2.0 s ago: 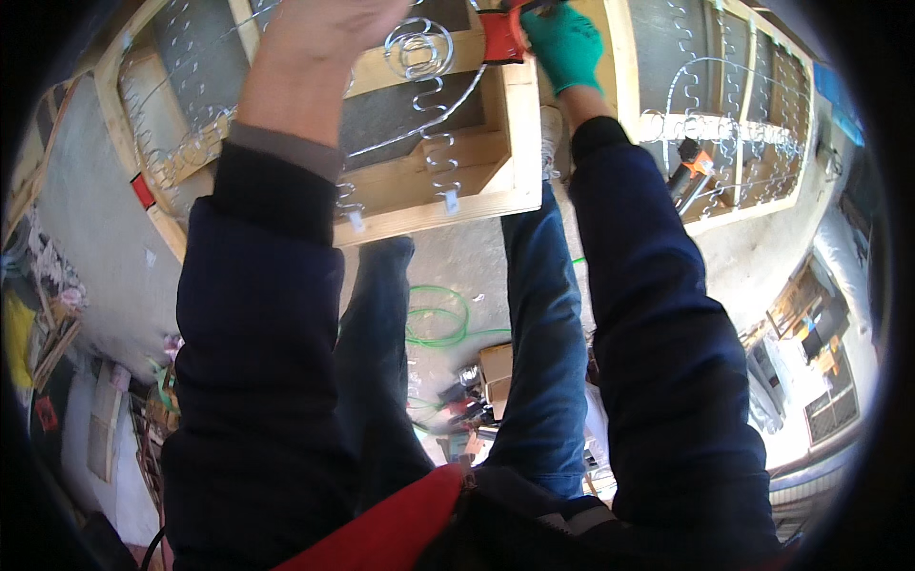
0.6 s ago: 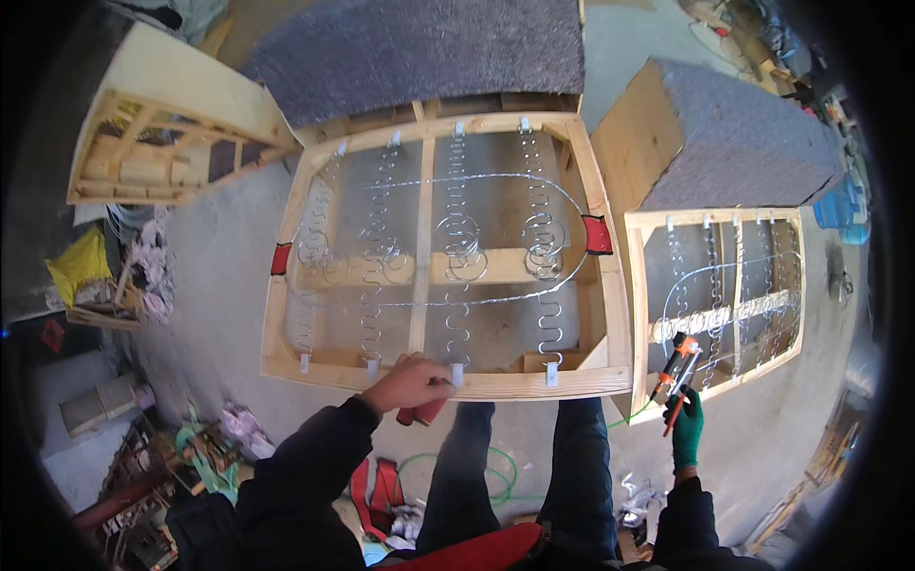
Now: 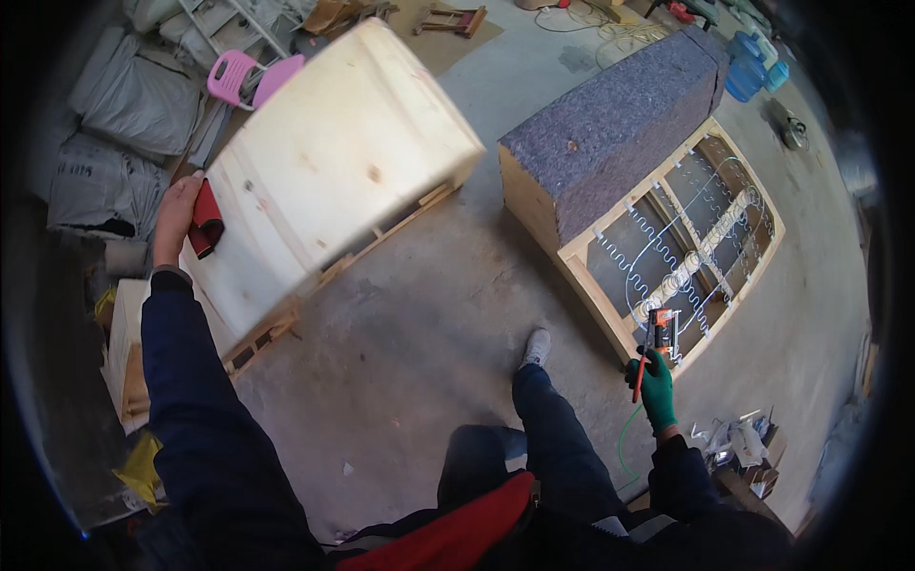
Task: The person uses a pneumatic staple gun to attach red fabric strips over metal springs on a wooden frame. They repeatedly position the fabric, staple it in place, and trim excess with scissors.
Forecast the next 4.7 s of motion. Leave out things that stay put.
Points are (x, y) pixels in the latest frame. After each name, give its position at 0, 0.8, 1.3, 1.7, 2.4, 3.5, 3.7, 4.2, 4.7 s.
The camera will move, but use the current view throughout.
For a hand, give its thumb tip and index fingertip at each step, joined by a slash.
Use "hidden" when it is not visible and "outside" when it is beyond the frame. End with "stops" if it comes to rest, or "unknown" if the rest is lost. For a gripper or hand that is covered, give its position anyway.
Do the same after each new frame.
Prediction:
wooden sofa frame with springs: (329, 186) (477, 246) (559, 285) stops
orange-handled scissors: (640, 371) (572, 405) (565, 438) (567, 422) (565, 417) hidden hidden hidden hidden
red fabric strip: (206, 220) (328, 235) (426, 251) (606, 324) (634, 298) hidden hidden (626, 314) (631, 313)
right hand: (636, 365)/(639, 350) (561, 393)/(578, 390) (569, 434)/(580, 433) (577, 421)/(585, 418) (573, 419)/(580, 417) (639, 330)/(644, 329) (631, 328)/(631, 326) (634, 318)/(633, 313) (627, 324)/(622, 327)

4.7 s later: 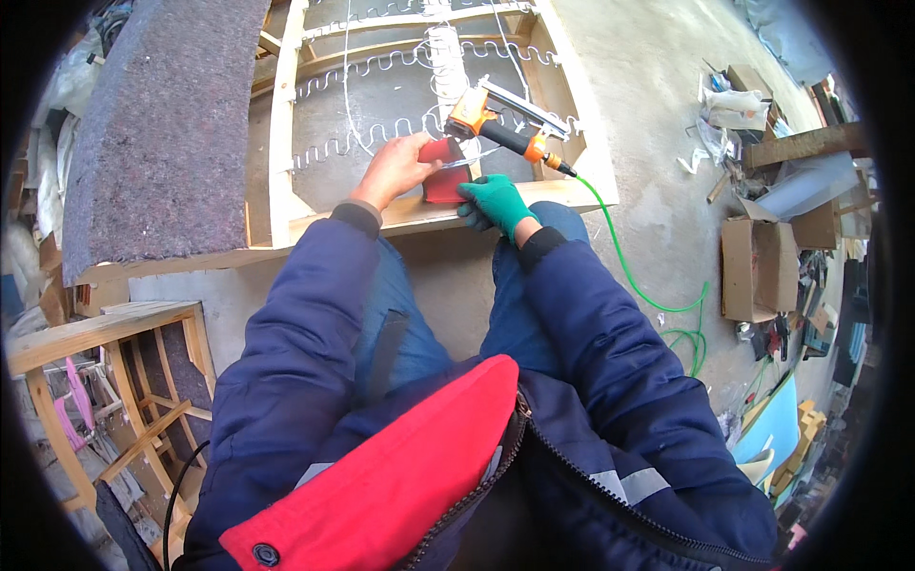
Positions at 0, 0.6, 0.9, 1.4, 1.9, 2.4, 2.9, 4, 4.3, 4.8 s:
red fabric strip: (445, 171) (458, 173) (460, 175) (461, 173) (462, 172) (461, 175) (456, 171) (454, 166) (457, 150) (453, 166)
orange pneumatic staple gun: (500, 126) (500, 126) (495, 119) (556, 188) (518, 176) (516, 193) (509, 198) (484, 193) (464, 193) (561, 177)
left hand: (436, 166)/(429, 148) (439, 171)/(448, 160) (438, 168)/(446, 159) (439, 167)/(446, 156) (439, 165)/(447, 150) (437, 165)/(444, 152) (457, 166)/(453, 147) (463, 158)/(458, 142) (460, 156)/(454, 138) (452, 139)/(450, 122)
right hand: (460, 186)/(462, 198) (489, 170)/(512, 174) (507, 145)/(506, 131) (560, 192)/(553, 189) (515, 189)/(522, 186) (514, 208)/(516, 199) (508, 221)/(513, 217) (492, 216)/(497, 214) (473, 216)/(476, 215) (559, 200)/(563, 193)

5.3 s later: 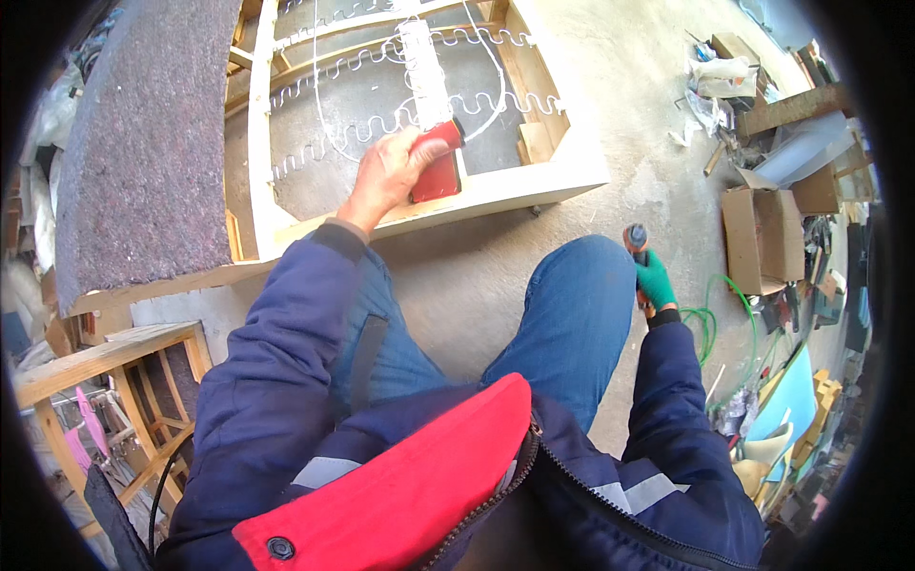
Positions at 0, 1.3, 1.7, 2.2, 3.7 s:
red fabric strip: (436, 161) (429, 192) stops
orange pneumatic staple gun: (639, 257) (609, 305) (614, 296) (683, 179) (484, 178)
left hand: (444, 151)/(425, 148) (447, 232)/(446, 227) (453, 233)/(451, 222) (463, 229)/(463, 221) (460, 227)/(464, 216)
right hand: (630, 263)/(631, 253) (596, 310)/(614, 303) (584, 302)/(594, 302) (678, 181)/(669, 175) (486, 194)/(491, 197)

